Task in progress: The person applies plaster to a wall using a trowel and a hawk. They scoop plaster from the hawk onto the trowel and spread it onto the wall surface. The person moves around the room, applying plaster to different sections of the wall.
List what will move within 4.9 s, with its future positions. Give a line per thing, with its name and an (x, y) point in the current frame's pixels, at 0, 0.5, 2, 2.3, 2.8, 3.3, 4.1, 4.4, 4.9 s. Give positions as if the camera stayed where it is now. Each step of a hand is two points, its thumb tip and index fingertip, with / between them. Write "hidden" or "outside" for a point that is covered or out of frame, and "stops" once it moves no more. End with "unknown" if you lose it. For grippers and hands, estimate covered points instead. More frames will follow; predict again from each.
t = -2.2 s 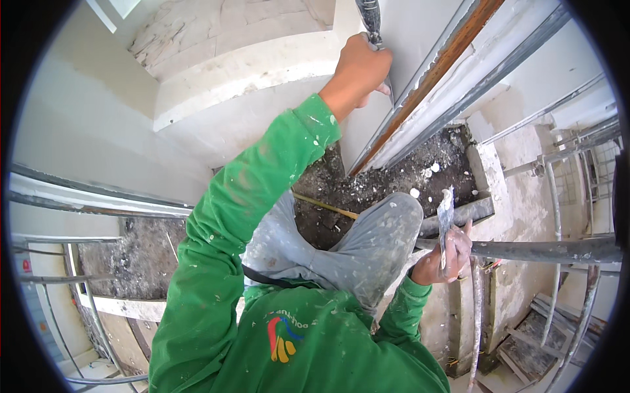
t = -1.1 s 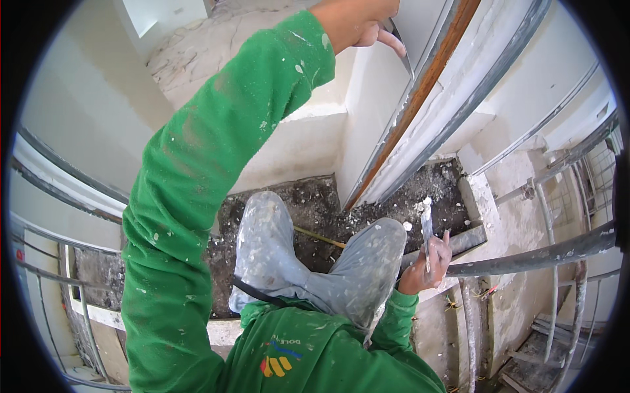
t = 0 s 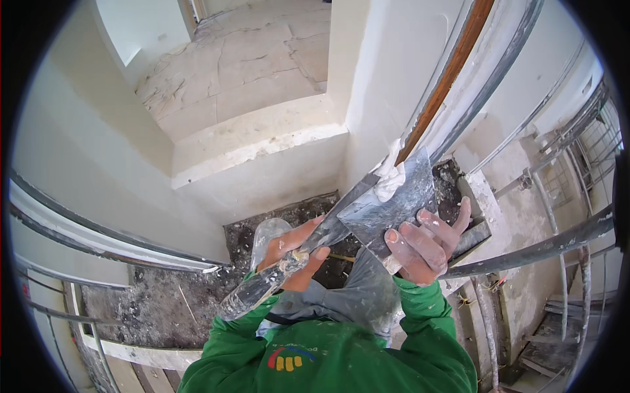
wide putty knife with black and yellow handle: (317, 241) (317, 242) (211, 173) (214, 171) (240, 90) (240, 30) outside outside outside
rectangular metal scraper (hawk): (392, 206) (374, 199) (312, 187) (268, 148) (227, 89) (202, 71) outside outside outside
left hand: (324, 245)/(323, 216) (302, 253)/(303, 222) (184, 177)/(185, 181) (182, 173)/(186, 178) (178, 104)/(198, 115) (175, 75)/(191, 78) outside outside outside
right hand: (384, 230)/(385, 240) (377, 183)/(376, 171) (317, 196)/(323, 194) (267, 150)/(281, 150) (212, 74)/(223, 84) (223, 24)/(221, 41) outside outside outside

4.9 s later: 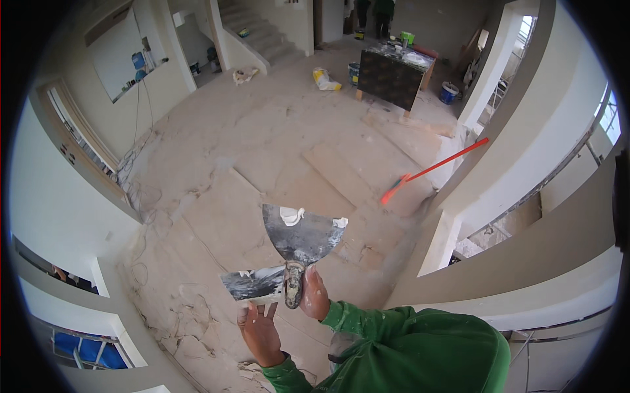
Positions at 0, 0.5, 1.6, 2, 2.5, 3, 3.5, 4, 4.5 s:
wide putty knife with black and yellow handle: (299, 248) (271, 205) (187, 170) (213, 278) (332, 363) (372, 372) (408, 344) (403, 326) (405, 325)
rectangular metal scraper (hawk): (256, 285) (226, 210) (189, 145) (208, 220) (267, 294) (346, 315) (329, 307) (323, 309) (338, 316)
left hand: (253, 310)/(251, 301) (208, 211)/(216, 199) (173, 148)/(183, 143) (205, 196)/(222, 202) (264, 271)/(289, 276) (351, 303)/(355, 305) (338, 301)/(334, 300) (334, 299)/(323, 295) (348, 308)/(338, 304)
right hand: (317, 265)/(290, 271) (285, 208)/(263, 194) (180, 185)/(185, 185) (218, 312)/(206, 275) (311, 379)/(330, 371) (361, 377)/(369, 373) (410, 346)/(409, 345) (403, 329)/(402, 330) (398, 325)/(403, 325)

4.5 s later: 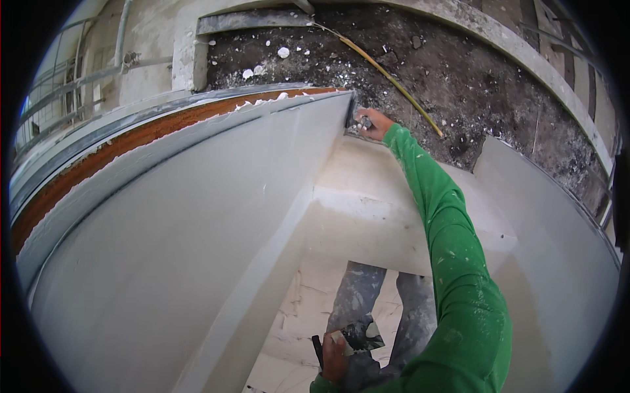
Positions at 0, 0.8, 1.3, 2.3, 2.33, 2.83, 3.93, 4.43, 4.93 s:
wide putty knife with black and yellow handle: (354, 116) (317, 152) (226, 247) hidden hidden hidden hidden hidden hidden
rectangular metal scraper (hawk): (359, 336) (375, 317) (377, 316) (379, 312) (378, 313) outside hidden hidden hidden
left hand: (341, 338)/(344, 330) (364, 317)/(365, 307) (364, 318)/(366, 308) (363, 312)/(361, 300) (362, 314)/(360, 302) outside unknown
right hand: (360, 128)/(356, 120) (338, 173)/(327, 135) (251, 297)/(239, 198) unknown

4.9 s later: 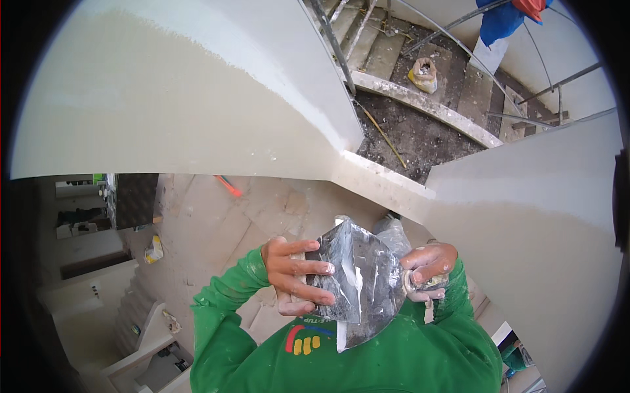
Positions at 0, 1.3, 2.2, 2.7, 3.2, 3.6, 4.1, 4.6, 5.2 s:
wide putty knife with black and yellow handle: (382, 283) (355, 126) (374, 184) (377, 144) (366, 150) (364, 145) (361, 141) (357, 129) (351, 117)
rectangular metal scraper (hawk): (333, 272) (340, 244) (349, 178) (346, 241) (341, 238) (343, 226) (346, 238) (354, 238) (354, 249)
left hand: (306, 283)/(312, 294) (335, 241)/(334, 241) (338, 172)/(345, 168) (336, 239)/(335, 240) (332, 231)/(328, 239) (336, 219)/(334, 226) (336, 235)/(336, 238) (346, 235)/(346, 234) (348, 245)/(348, 242)
right hand: (415, 271)/(400, 284) (353, 141)/(357, 127) (390, 202)/(379, 187) (380, 149)/(379, 148) (368, 155)/(368, 152) (363, 150)/(364, 147) (365, 142)/(363, 141) (361, 130)/(360, 129) (356, 117)/(357, 118)

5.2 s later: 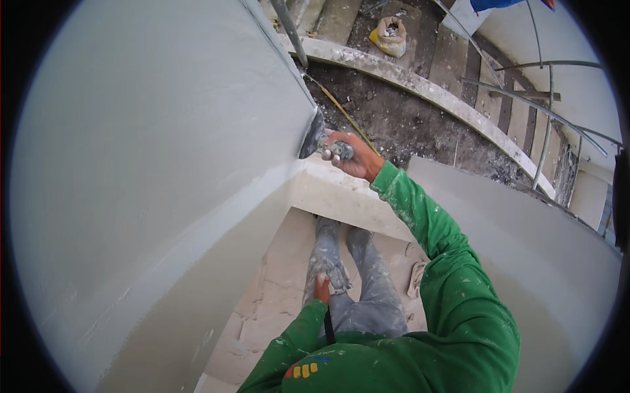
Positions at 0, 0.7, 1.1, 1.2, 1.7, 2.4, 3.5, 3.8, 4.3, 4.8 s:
wide putty knife with black and yellow handle: (317, 139) (308, 150) (289, 183) (281, 210) hidden outside outside outside outside outside
rectangular metal scraper (hawk): (334, 279) (335, 272) (336, 264) (334, 264) (332, 258) outside outside outside outside outside
left hand: (327, 277)/(325, 271) (327, 268)/(324, 264) (325, 260)/(322, 256) (324, 259)/(322, 254) (322, 254)/(319, 248) outside/(340, 389) outside outside outside outside
right hand: (327, 139)/(328, 137) (325, 142)/(327, 144) (335, 163)/(332, 162) (344, 187)/(336, 178) unknown

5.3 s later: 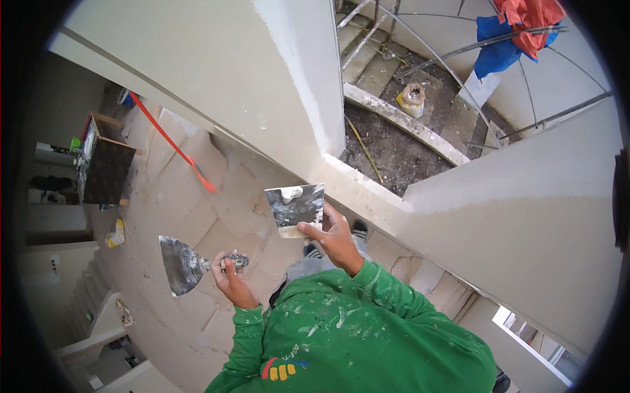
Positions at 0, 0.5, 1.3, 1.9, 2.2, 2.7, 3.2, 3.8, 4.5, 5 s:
wide putty knife with black and yellow handle: (193, 265) (244, 216) (187, 263) (224, 278) (233, 303) (255, 292) (244, 242) (254, 259) (259, 277) (217, 299)
rectangular metal scraper (hawk): (296, 210) (349, 170) (231, 211) (162, 267) (197, 278) (344, 279) (349, 225) (352, 243) (249, 291) (279, 270)
left hand: (229, 259)/(224, 252) (279, 256)/(259, 236) (193, 290)/(197, 271) (223, 295)/(221, 281) (219, 316)/(231, 306) (231, 308)/(255, 292) (266, 280)/(261, 262) (266, 280)/(254, 261) (253, 299)/(258, 284) (208, 319)/(224, 306)
right hand: (303, 222)/(303, 207) (367, 181)/(355, 179) (246, 222)/(224, 208) (181, 281)/(165, 288) (174, 264)/(192, 237) (327, 300)/(340, 282) (350, 249)/(339, 247) (356, 265)/(351, 267) (262, 295)/(262, 288) (256, 266)/(269, 231)

